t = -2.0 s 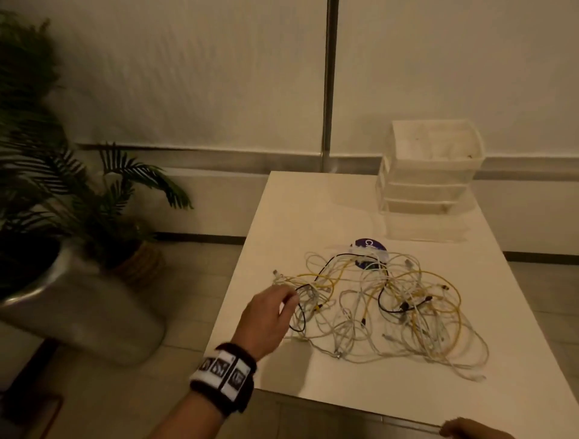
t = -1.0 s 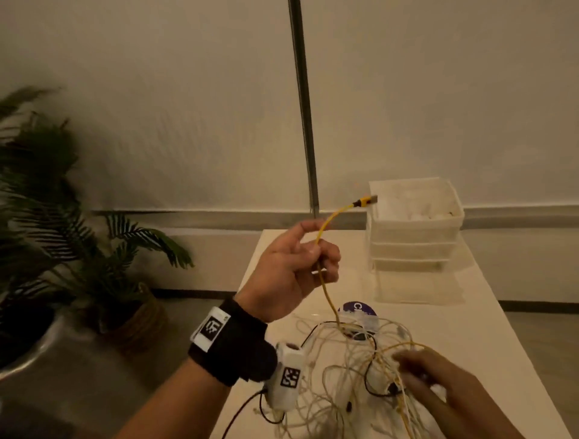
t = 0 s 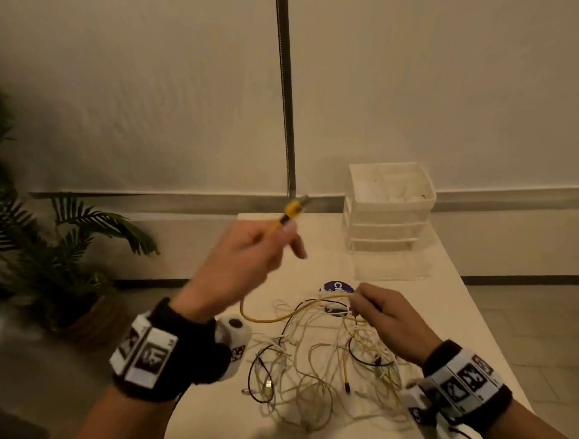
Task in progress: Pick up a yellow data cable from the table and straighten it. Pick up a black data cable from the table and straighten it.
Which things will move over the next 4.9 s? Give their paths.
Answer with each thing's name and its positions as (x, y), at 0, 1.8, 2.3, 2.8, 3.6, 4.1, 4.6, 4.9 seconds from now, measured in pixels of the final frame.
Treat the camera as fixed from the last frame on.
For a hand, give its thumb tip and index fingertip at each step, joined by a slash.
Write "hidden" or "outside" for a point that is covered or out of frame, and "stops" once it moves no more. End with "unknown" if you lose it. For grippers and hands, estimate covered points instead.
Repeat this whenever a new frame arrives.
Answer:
yellow data cable: (276, 320) (318, 281) outside outside (173, 427) (247, 270) (281, 245) (293, 241)
black data cable: (303, 305) (303, 305) (303, 305) (303, 305) (278, 325) (312, 289) (332, 281) (308, 231)
left hand: (289, 220)/(300, 255) (282, 216)/(289, 237) (238, 232)/(272, 260) (221, 275)/(241, 312) (199, 300)/(191, 333) (263, 273)/(281, 303) (304, 244)/(333, 268) (316, 237)/(334, 281)
right hand: (350, 295)/(360, 318) (369, 366)/(358, 389) unknown

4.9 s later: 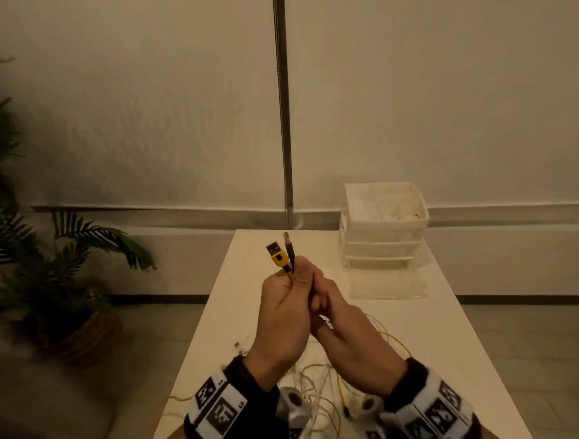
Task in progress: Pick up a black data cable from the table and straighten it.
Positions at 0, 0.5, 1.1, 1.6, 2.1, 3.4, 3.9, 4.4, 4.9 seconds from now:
yellow data cable: (282, 261) (291, 251) (260, 196) (352, 270) (333, 231) (344, 253) (270, 202) (328, 262) hidden
black data cable: (290, 253) (298, 346) (331, 249) (325, 228) (365, 264) (338, 333) (315, 223) (324, 349) hidden
left hand: (304, 257)/(321, 300) (310, 268)/(306, 284) (294, 198)/(300, 218) (346, 275)/(356, 242) (357, 240)/(354, 250) (359, 268)/(350, 276) (288, 205)/(280, 181) (361, 267)/(355, 285) unknown
right hand: (304, 312)/(296, 281) (344, 306)/(353, 332) (363, 298)/(363, 322) (368, 283)/(370, 309) (370, 279)/(356, 295) (370, 275)/(355, 286) (364, 295)/(357, 314) (363, 287)/(350, 306) unknown

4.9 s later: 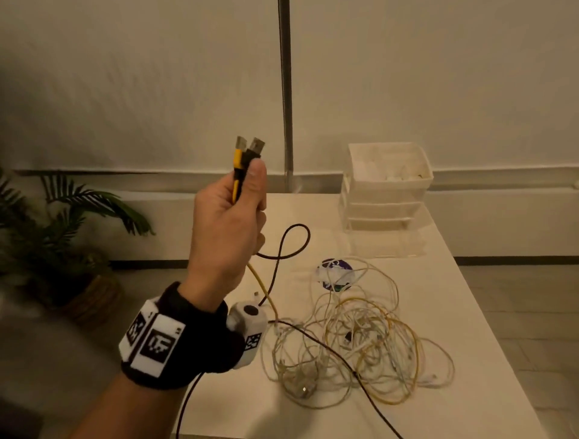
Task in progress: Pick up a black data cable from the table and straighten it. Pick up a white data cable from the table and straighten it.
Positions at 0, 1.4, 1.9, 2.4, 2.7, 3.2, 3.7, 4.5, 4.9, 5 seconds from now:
yellow data cable: hidden (120, 432) (158, 390) (189, 356) (206, 337) (227, 316) (300, 183) (351, 292) (284, 150) (346, 207)
black data cable: hidden (126, 430) (163, 389) (194, 355) (210, 336) (229, 312) (320, 287) (365, 292) (303, 285) (313, 309)
white data cable: hidden (266, 314) (266, 314) (266, 314) (266, 314) (288, 283) (343, 240) (357, 224) (321, 261) (340, 291)

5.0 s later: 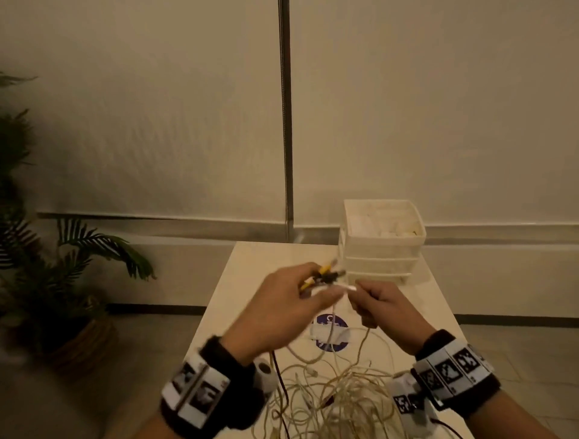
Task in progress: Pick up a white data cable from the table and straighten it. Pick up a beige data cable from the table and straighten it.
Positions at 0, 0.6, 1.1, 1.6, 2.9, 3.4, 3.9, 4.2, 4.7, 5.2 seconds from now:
yellow data cable: (318, 273) (308, 342) (347, 277) (302, 353) hidden hidden hidden outside outside (214, 408)
black data cable: (280, 380) (317, 343) (306, 375) (309, 351) hidden hidden hidden outside outside (218, 411)
white data cable: (312, 360) (336, 261) (356, 294) (352, 269) hidden hidden hidden outside (168, 435) (219, 389)
beige data cable: hidden hidden hidden hidden hidden hidden outside outside (290, 411) (310, 376)
left hand: (343, 287)/(337, 284) (313, 218)/(318, 228) (348, 285)/(359, 277) (314, 226)/(322, 217) unknown
right hand: (348, 287)/(360, 309) (352, 298)/(352, 322) (363, 286)/(361, 309) (374, 315)/(370, 335) unknown

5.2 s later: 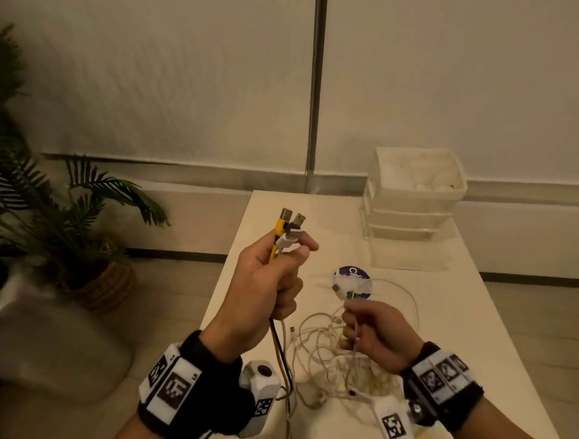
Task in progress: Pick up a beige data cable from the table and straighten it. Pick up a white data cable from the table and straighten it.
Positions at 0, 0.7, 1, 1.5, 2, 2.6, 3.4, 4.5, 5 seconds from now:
yellow data cable: (279, 358) (419, 335) (376, 263) (398, 338) (332, 289) (363, 294) (358, 294) hidden hidden
black data cable: (283, 360) (421, 331) (398, 279) (408, 353) (346, 298) (375, 317) (371, 312) hidden hidden
white data cable: (285, 339) (424, 313) (371, 238) (444, 244) (333, 177) (401, 199) (381, 179) hidden hidden
beige data cable: (355, 326) (459, 313) (392, 232) (459, 300) (430, 211) (446, 232) (437, 218) hidden hidden
left hand: (302, 249)/(314, 256) (458, 216)/(468, 231) (337, 129)/(361, 160) (465, 258)/(469, 274) (352, 177)/(352, 171) (394, 205)/(413, 221) (380, 177)/(396, 187) unknown
right hand: (344, 308)/(348, 311) (438, 235)/(440, 238) (422, 300)/(423, 319) (463, 230)/(469, 264) (476, 268)/(476, 296) (473, 253)/(465, 276) (473, 249)/(454, 265) unknown

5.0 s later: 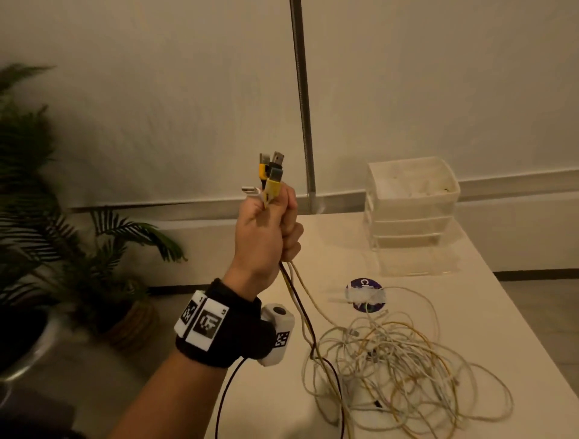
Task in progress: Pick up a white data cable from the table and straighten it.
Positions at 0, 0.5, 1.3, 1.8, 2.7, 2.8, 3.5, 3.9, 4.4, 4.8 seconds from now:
yellow data cable: hidden hidden (287, 397) (259, 369) (273, 361) (273, 366) (287, 337) (343, 323) (332, 272) (372, 222)
black data cable: hidden hidden (294, 401) (263, 369) (277, 357) (277, 361) (297, 338) (353, 325) (351, 276) (356, 329)
white data cable: hidden hidden (258, 297) (233, 286) (253, 261) (253, 262) (276, 242) (339, 219) (253, 161) (386, 235)
beige data cable: hidden hidden (290, 387) (258, 357) (270, 340) (269, 344) (292, 333) (345, 315) (338, 268) (372, 241)
white data cable: hidden hidden (305, 352) (305, 352) (315, 323) (315, 322) (318, 283) (369, 270) (371, 257) (458, 260)

